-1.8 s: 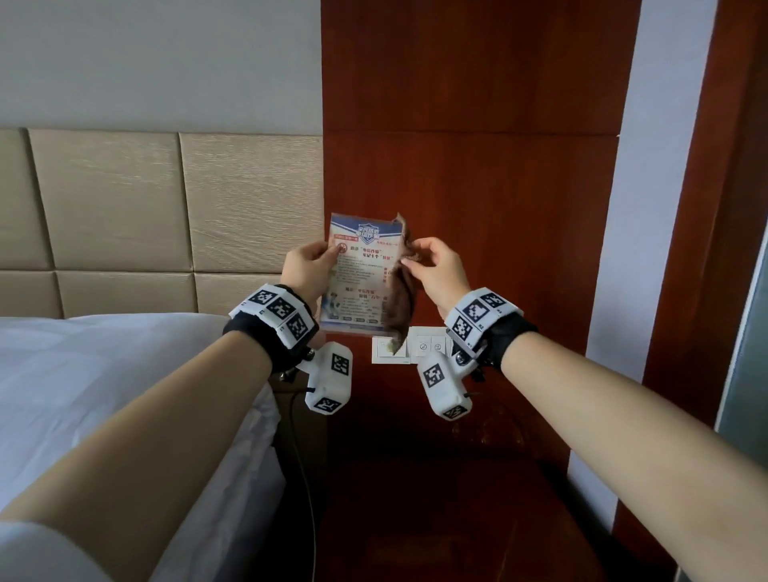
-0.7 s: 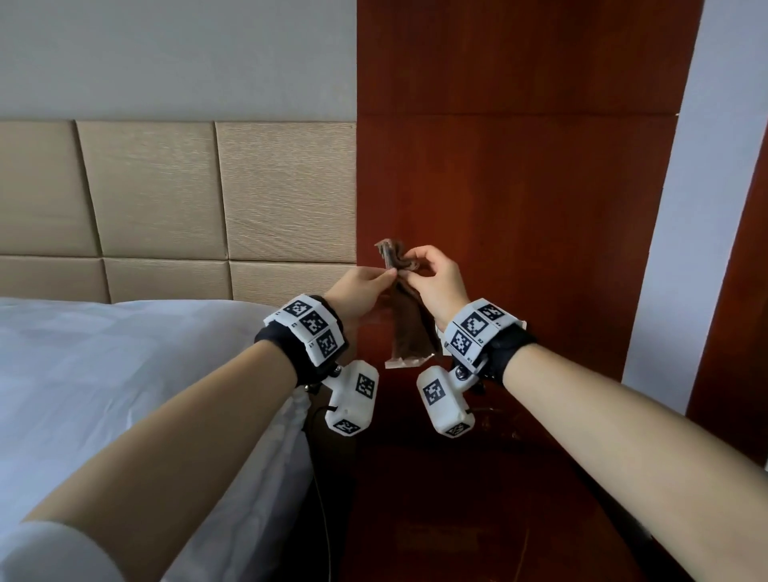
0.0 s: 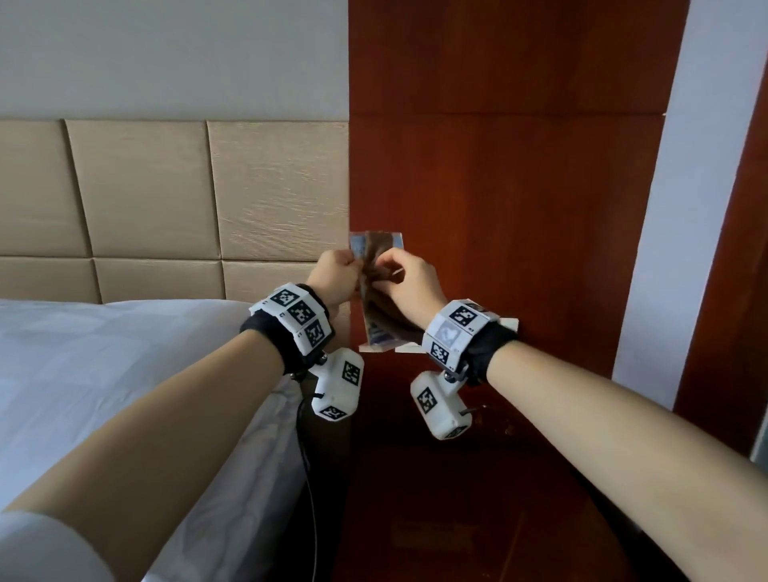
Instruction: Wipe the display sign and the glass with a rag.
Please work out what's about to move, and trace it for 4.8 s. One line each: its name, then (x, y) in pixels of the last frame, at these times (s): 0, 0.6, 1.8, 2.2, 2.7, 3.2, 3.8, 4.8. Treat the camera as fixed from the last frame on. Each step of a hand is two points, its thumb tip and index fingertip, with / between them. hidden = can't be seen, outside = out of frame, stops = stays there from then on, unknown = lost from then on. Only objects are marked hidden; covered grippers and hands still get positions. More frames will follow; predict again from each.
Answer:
acrylic display sign: (379, 294) (391, 305) (378, 277) (373, 282) (392, 288) (386, 365) (402, 490) (405, 510)
brown rag: (382, 300) (427, 280) (425, 338) (436, 327) (405, 376) (456, 412) (465, 502) (280, 394)
left hand: (361, 264)/(377, 271) (365, 268)/(377, 272) (349, 243)/(359, 242) (346, 250)/(356, 245) (367, 260)/(377, 255) (364, 337)/(371, 331) (380, 470)/(388, 465) (118, 386)/(127, 373)
right hand: (378, 279)/(376, 268) (424, 240)/(430, 229) (414, 295)/(408, 289) (433, 288)/(433, 279) (393, 338)/(381, 332) (454, 377)/(447, 373) (465, 464)/(460, 459) (284, 347)/(283, 335)

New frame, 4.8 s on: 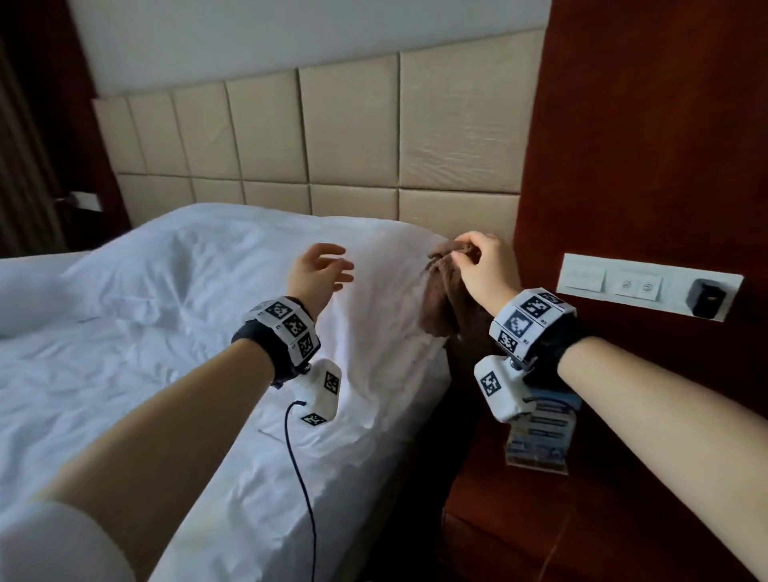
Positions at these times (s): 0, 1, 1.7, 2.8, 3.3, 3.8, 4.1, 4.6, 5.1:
brown rag: (446, 294) (183, 442) (204, 357) (510, 237) (544, 225) (562, 223) (574, 213) (593, 208) (622, 206)
clear drinking glass: hidden (93, 535) (133, 388) (496, 184) (528, 188) (552, 177) (562, 171) (581, 168) (611, 156)
left hand: (340, 262)/(346, 254) (149, 487)/(114, 480) (153, 372)/(137, 339) (507, 180)/(505, 194) (530, 167)/(536, 178) (534, 140)/(520, 171) (566, 146)/(568, 185) (594, 137)/(595, 178) (597, 137)/(613, 171)
right hand: (455, 254)/(455, 245) (177, 398)/(176, 385) (206, 309)/(201, 300) (529, 182)/(533, 169) (571, 167)/(572, 156) (585, 168)/(592, 153) (602, 159)/(605, 141) (621, 145)/(631, 127) (646, 147)/(655, 128)

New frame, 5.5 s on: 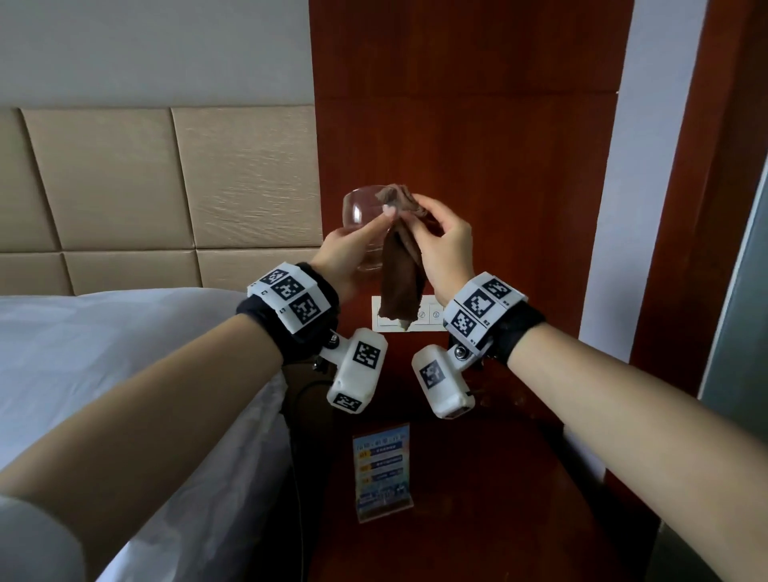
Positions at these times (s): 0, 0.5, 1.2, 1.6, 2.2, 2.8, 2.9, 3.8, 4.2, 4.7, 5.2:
brown rag: (402, 259) (427, 263) (481, 341) (518, 390) (527, 480) (474, 407) (448, 388) outside outside outside (83, 310)
clear drinking glass: (368, 226) (398, 227) (443, 272) (460, 384) (447, 508) (438, 502) stops
clear holder with green packets: hidden hidden hidden hidden hidden hidden hidden hidden outside outside (26, 254)
left hand: (394, 214)/(396, 233) (399, 204)/(416, 231) (454, 264)/(456, 273) (479, 394)/(457, 358) (466, 531)/(427, 475) (417, 432)/(397, 406) (384, 393)/(370, 375) outside outside outside (31, 247)/(37, 253)
right hand: (403, 211)/(408, 193) (434, 210)/(440, 194) (477, 286)/(476, 270) (522, 347)/(519, 333) (523, 434)/(518, 422) (471, 362)/(468, 352) (445, 342)/(443, 332) outside outside outside (63, 232)/(82, 216)

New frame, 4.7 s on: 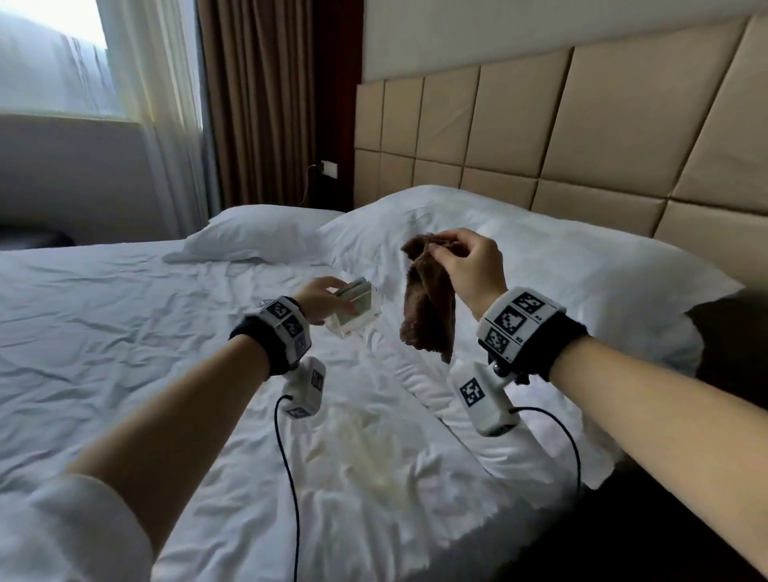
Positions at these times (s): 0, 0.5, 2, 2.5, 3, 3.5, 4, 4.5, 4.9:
brown rag: (428, 300) (672, 235) outside outside outside outside outside outside outside
clear holder with green packets: (353, 307) (637, 174) outside outside outside outside outside outside outside
left hand: (355, 307)/(350, 290) (652, 169)/(638, 175) outside outside outside outside outside outside outside
right hand: (431, 243)/(432, 238) (700, 157)/(721, 143) outside outside outside outside outside outside outside

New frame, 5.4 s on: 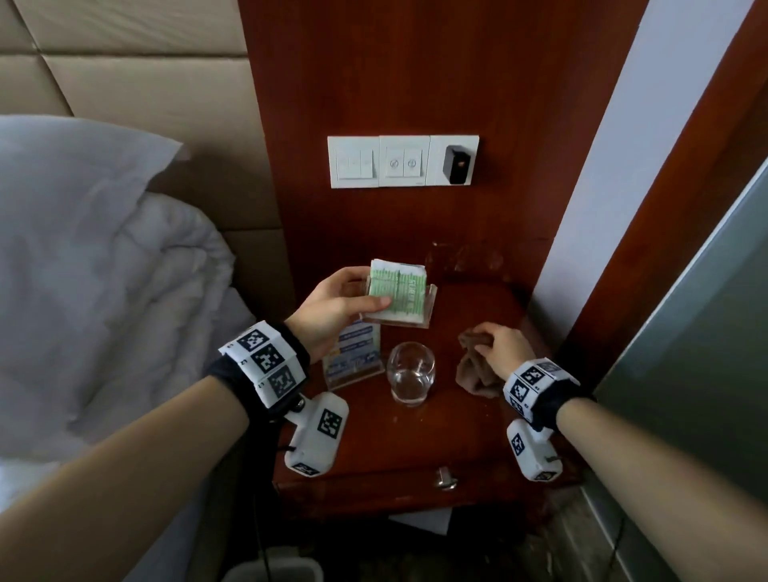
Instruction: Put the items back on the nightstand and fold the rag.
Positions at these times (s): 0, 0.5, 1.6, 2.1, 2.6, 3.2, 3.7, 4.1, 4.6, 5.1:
acrylic display sign: (352, 346) (352, 346) (352, 346) (352, 346) (352, 346) (336, 324) (330, 292) (329, 281) stops
brown rag: (476, 366) (457, 403) (515, 428) (539, 441) stops
clear drinking glass: (410, 373) (410, 373) (410, 373) (410, 373) (410, 373) (410, 373) (410, 373) (410, 373) (410, 373) (416, 354)
clear holder with green packets: (398, 294) (394, 335) (379, 374) (396, 286) (439, 327) (420, 318) (396, 302) (391, 297) stops
left hand: (392, 301)/(382, 277) (390, 348)/(376, 320) (371, 389)/(359, 358) (384, 296)/(378, 266) (321, 374)/(305, 339) (319, 346)/(317, 338) (317, 314)/(310, 308) (317, 305)/(306, 302) (324, 328)/(309, 319) (339, 387)/(335, 342)
right hand: (477, 343)/(471, 332) (455, 409)/(448, 389) (506, 418)/(507, 410) (401, 304)/(396, 266) (444, 339)/(448, 306) (426, 331)/(427, 302) (402, 314)/(406, 288) (397, 304)/(405, 270) (398, 340)/(399, 313) (409, 363)/(403, 328)

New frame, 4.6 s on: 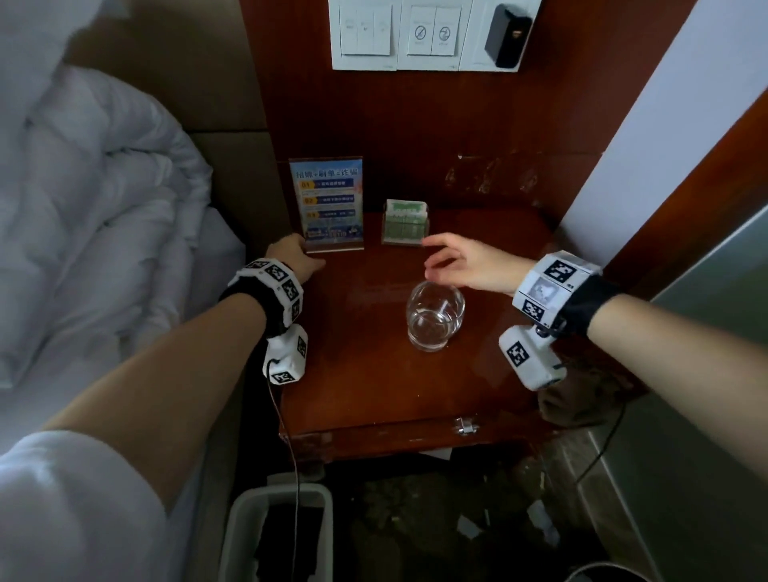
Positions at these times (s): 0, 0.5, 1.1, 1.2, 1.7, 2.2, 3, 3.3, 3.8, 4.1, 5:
brown rag: (578, 396) (578, 396) (578, 396) (578, 396) (578, 396) (578, 396) (552, 381) (560, 388) (595, 350) (605, 266) (493, 153)
clear drinking glass: (434, 314) (440, 294) (457, 219) (456, 220) (459, 218) (464, 223) stops
left hand: (327, 260)/(309, 248) (347, 328)/(339, 275) (348, 325)/(341, 270) (348, 324)/(341, 269) (350, 319)/(340, 267) (357, 313)/(333, 271) (521, 397)/(526, 366) (557, 429)/(568, 387) (593, 360)/(585, 313) (598, 286)/(582, 231) (508, 79)/(511, 69)
right hand: (422, 278)/(419, 243) (433, 305)/(425, 262) (439, 214)/(463, 186) (439, 215)/(463, 187) (462, 224)/(482, 203) (527, 342)/(539, 327) (552, 414)/(585, 386) (575, 443)/(582, 391) (626, 339)/(600, 315) (647, 235)/(617, 209) (545, 110)/(553, 104)

